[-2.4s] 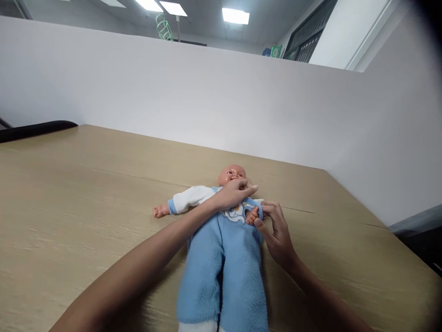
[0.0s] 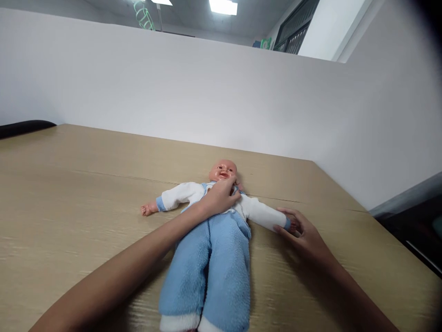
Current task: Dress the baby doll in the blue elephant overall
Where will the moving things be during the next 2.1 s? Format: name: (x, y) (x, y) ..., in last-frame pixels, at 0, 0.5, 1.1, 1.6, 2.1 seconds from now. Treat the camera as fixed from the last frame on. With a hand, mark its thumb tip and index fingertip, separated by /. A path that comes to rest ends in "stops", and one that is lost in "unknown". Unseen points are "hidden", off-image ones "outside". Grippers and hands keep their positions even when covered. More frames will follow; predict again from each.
left hand: (237, 193)/(241, 191) (219, 196)/(220, 193) (189, 205)/(185, 214) (189, 201)/(187, 210) (218, 203)/(217, 196)
right hand: (276, 226)/(278, 211) (255, 237)/(251, 221) (249, 212)/(243, 218) (245, 215)/(247, 218) (274, 231)/(275, 215)

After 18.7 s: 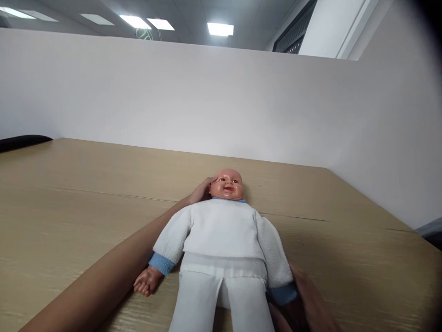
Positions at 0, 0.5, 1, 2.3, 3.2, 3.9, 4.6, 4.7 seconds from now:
left hand: (220, 176)/(232, 184) (221, 176)/(233, 184) (221, 174)/(231, 184) outside unknown

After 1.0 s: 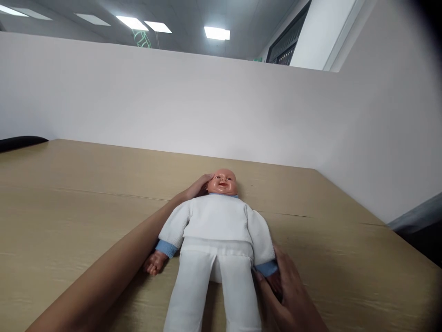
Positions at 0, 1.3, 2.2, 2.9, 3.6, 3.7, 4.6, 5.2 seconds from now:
baby doll in white clothes: (218, 236) (214, 225) stops
blue elephant overall: hidden outside hidden hidden outside outside (235, 321) (247, 310)
left hand: (217, 174)/(226, 182) outside unknown
right hand: (259, 272)/(266, 239) outside unknown

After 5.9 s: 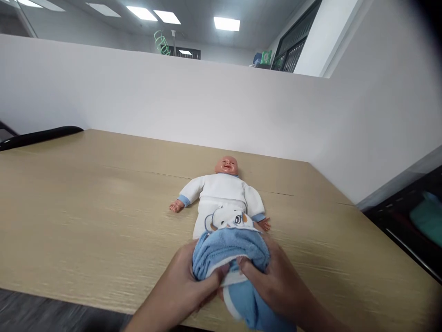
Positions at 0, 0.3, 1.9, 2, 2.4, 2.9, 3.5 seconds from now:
blue elephant overall: (233, 258) (224, 261) (218, 254) (219, 254) (225, 244) (233, 245) (242, 243)
left hand: (229, 266)/(223, 252) (213, 254)/(214, 246) (199, 246)/(201, 233) (197, 239)/(200, 229) (199, 230)/(204, 214) (231, 220)/(225, 210) (246, 224)/(244, 207)
right hand: (235, 257)/(237, 225) (229, 264)/(222, 240) (221, 264)/(214, 243) unknown

